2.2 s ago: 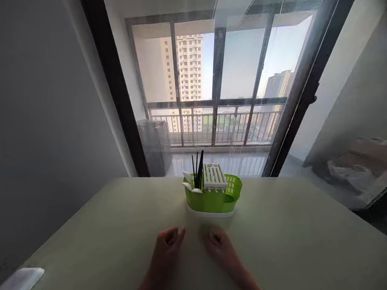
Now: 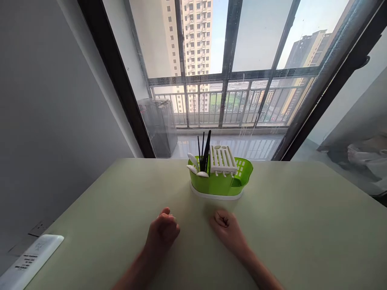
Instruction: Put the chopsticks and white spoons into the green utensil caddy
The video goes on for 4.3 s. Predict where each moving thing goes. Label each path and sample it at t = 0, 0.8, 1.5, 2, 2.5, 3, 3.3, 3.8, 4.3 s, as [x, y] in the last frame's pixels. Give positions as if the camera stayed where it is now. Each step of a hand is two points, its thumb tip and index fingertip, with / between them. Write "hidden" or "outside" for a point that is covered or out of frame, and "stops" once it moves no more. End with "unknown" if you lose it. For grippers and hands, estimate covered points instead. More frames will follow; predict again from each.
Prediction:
green utensil caddy: [218, 179] [218, 179] [218, 179] [221, 178] [226, 188] [236, 237] [240, 245] [244, 244] [244, 244]
bunch of black chopsticks: [204, 156] [204, 156] [204, 156] [204, 156] [204, 156] [204, 156] [205, 193] [206, 198] hidden
left hand: [173, 220]/[161, 222] [175, 221]/[163, 222] [178, 218]/[164, 221] [178, 215]/[163, 218] [179, 211]/[165, 215] [190, 156]/[187, 159] [231, 168]/[223, 165] [227, 174]/[220, 180] unknown
right hand: [213, 221]/[226, 226] [218, 214]/[231, 223] [229, 207]/[240, 186] [229, 208]/[233, 185] [240, 221]/[236, 199] [265, 288]/[260, 256] outside/[274, 278] outside/[268, 281] outside/[266, 285]

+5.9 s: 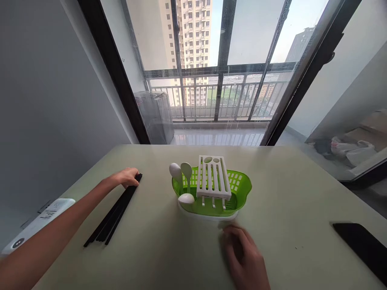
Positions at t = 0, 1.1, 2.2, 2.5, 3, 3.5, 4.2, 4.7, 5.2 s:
bunch of black chopsticks: [116, 212] outside stops
bunch of white spoons: [183, 181] [183, 181] [183, 181] [183, 181] [183, 181] [185, 185] [183, 189] [173, 174] [131, 162]
left hand: [137, 188]/[136, 182] [164, 161]/[155, 136] [176, 154]/[165, 130] [170, 146]/[173, 135] [194, 202]/[192, 154] [199, 198]/[200, 170] [196, 194]/[190, 184] [178, 144]/[171, 150] [124, 131]/[124, 146]

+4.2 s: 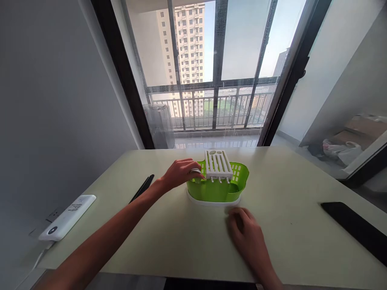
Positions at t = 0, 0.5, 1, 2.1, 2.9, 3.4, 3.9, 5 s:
green utensil caddy: [216, 182] [216, 182] [216, 182] [216, 182] [216, 182] [214, 182] [180, 161] [159, 160]
bunch of white spoons: [195, 172] [188, 158] [151, 155] [159, 200] stops
left hand: [204, 178]/[199, 172] [189, 138]/[183, 145] [143, 133]/[143, 145] [167, 176]/[158, 185] [173, 174]/[168, 175] [238, 195]/[237, 169] [180, 154]/[182, 146] [181, 233]/[169, 249]

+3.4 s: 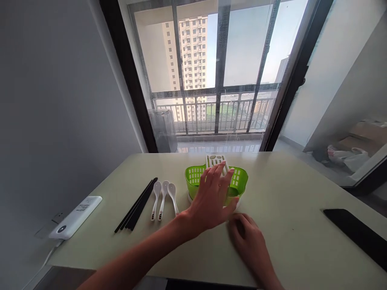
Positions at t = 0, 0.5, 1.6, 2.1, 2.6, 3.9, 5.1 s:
green utensil caddy: [216, 185] [183, 165] [164, 163] stops
left hand: [239, 199]/[238, 173] [184, 158]/[186, 150] [184, 235]/[172, 250] [183, 238]/[175, 253] stops
right hand: [233, 223]/[230, 225] [233, 224]/[230, 224] [234, 226]/[230, 226] [232, 233]/[230, 232] stops

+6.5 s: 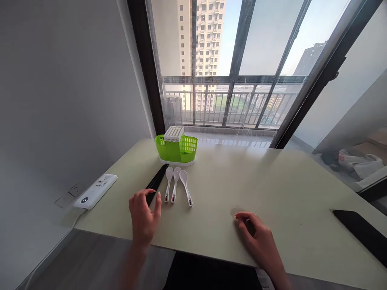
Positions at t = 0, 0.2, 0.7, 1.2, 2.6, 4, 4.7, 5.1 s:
bunch of black chopsticks: [154, 186] [152, 188] [153, 187] [154, 186] [153, 189] [155, 185] [148, 188] [196, 200]
left hand: [160, 196]/[155, 193] [157, 196]/[145, 187] [153, 199]/[150, 189] [153, 200]/[151, 189] [153, 200]/[148, 191] [154, 189]/[149, 189] [150, 189]/[153, 189] [197, 206]/[199, 199]

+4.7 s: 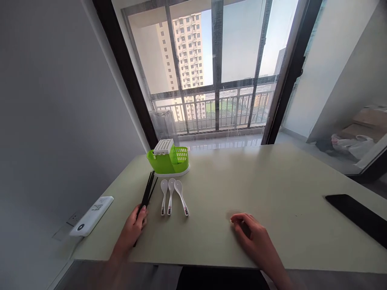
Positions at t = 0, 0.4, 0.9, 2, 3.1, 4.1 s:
bunch of black chopsticks: [144, 205] [191, 210] [207, 208] [206, 212] stops
left hand: [146, 206]/[151, 205] [193, 216]/[195, 208] [204, 220]/[208, 203] [174, 203]/[175, 193] [165, 208]/[167, 200] [170, 207]/[171, 196]

